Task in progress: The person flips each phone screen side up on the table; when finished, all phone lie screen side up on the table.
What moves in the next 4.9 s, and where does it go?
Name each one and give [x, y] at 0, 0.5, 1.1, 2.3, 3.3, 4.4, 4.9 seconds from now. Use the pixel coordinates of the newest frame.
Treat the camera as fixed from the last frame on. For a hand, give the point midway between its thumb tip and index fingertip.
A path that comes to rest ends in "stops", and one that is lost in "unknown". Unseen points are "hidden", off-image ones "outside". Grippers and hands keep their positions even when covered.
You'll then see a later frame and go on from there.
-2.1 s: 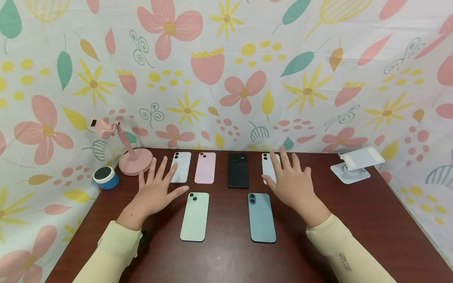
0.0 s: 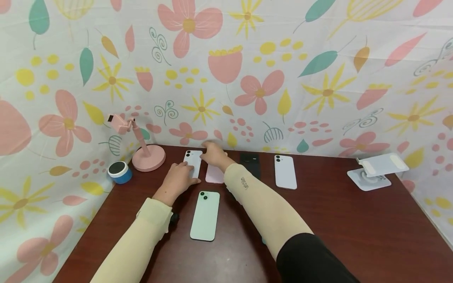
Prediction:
left hand: [204, 174] [204, 175] [204, 178] [204, 177] [204, 172] [199, 166] [197, 165]

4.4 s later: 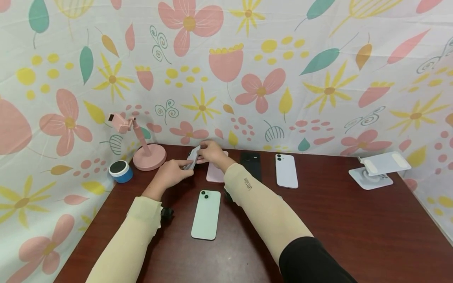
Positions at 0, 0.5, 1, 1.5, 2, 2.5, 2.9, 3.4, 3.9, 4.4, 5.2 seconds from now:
pale blue-white phone: [193, 160] [192, 161] [192, 161] [192, 163] [192, 163] [190, 164] [189, 164] stops
left hand: [200, 166] [198, 164] [197, 161] [196, 162] [196, 162] [192, 161] [190, 161] [188, 164] [188, 167] stops
right hand: [206, 147] [205, 145] [203, 147] [203, 151] [203, 153] [202, 154] [200, 158] stops

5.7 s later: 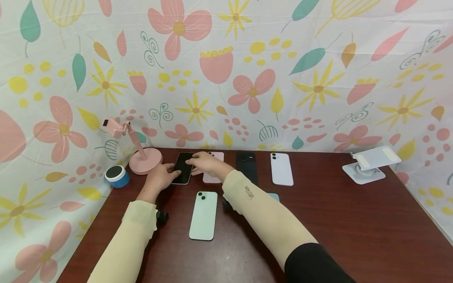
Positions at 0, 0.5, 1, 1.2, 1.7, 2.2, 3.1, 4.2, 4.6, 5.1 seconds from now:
left hand: [184, 168] [196, 159] [211, 162] [218, 165] [225, 171] [226, 179] [226, 179] [222, 171] [221, 170] [220, 168]
right hand: [197, 158] [215, 146] [227, 146] [228, 148] [229, 150] [228, 151] [227, 156] [227, 148] stops

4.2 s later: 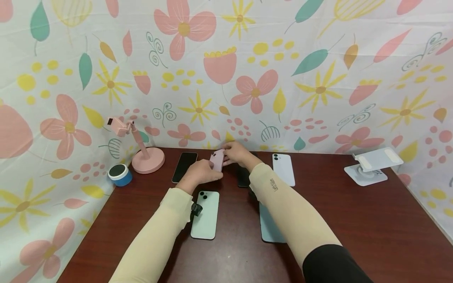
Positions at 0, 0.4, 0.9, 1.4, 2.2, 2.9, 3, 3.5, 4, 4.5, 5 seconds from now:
left hand: [224, 171] [223, 170] [222, 167] [222, 164] [217, 163] [216, 163] [216, 163] [216, 165] [214, 165] stops

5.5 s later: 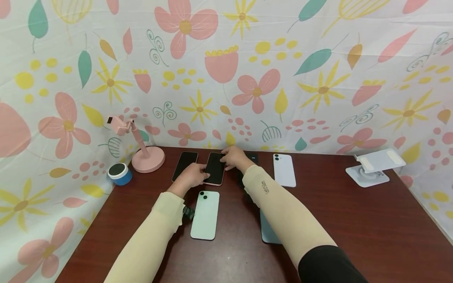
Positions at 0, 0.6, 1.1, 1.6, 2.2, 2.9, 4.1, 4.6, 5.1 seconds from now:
left hand: [215, 170] [215, 170] [225, 158] [249, 161] [262, 174] [264, 180] [260, 175] [261, 173] [262, 170]
right hand: [228, 156] [228, 155] [233, 146] [255, 140] [263, 148] [260, 154] [263, 151] stops

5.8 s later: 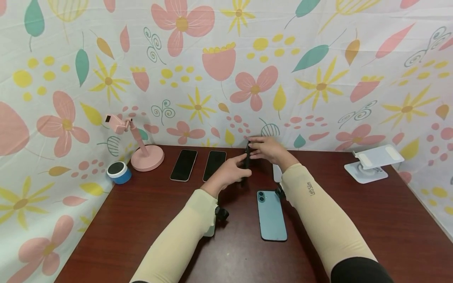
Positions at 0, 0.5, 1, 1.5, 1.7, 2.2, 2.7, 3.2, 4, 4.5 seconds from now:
left hand: [256, 162] [255, 162] [254, 162] [253, 163] [251, 163] [246, 165] [245, 166] [245, 169] [246, 169] [246, 160]
right hand: [255, 142] [256, 141] [257, 146] [259, 148] [258, 149] [256, 152] [256, 153] [256, 154] [257, 154] [265, 148]

